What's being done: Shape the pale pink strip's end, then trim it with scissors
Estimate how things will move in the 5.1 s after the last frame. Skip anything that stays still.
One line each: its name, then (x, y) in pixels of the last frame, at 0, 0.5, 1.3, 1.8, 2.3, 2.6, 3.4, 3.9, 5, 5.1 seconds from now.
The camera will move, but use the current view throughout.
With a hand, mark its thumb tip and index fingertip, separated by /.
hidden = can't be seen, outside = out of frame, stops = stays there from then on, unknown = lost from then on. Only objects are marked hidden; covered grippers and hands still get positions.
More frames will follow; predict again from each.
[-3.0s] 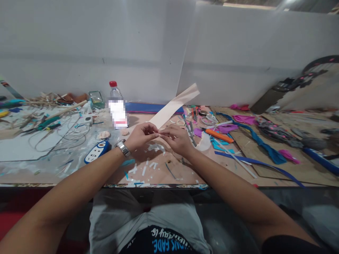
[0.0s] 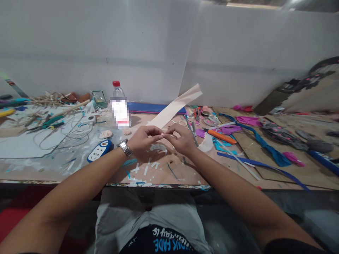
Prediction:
left hand: (165, 136)/(164, 136) (164, 135)/(163, 135) (162, 134)/(162, 134) (164, 135)/(166, 134) (164, 135)/(166, 134) (164, 136)/(167, 132) (163, 136)/(166, 127) stops

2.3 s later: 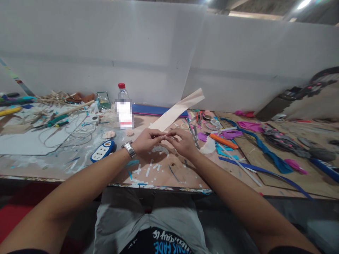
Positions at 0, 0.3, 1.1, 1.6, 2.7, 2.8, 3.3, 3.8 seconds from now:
left hand: (167, 137)/(169, 137) (167, 138)/(170, 135) (166, 139)/(169, 130) (167, 137)/(167, 128) (168, 140)/(170, 130) (167, 139)/(169, 130) (167, 137)/(169, 130) (166, 137)/(165, 136)

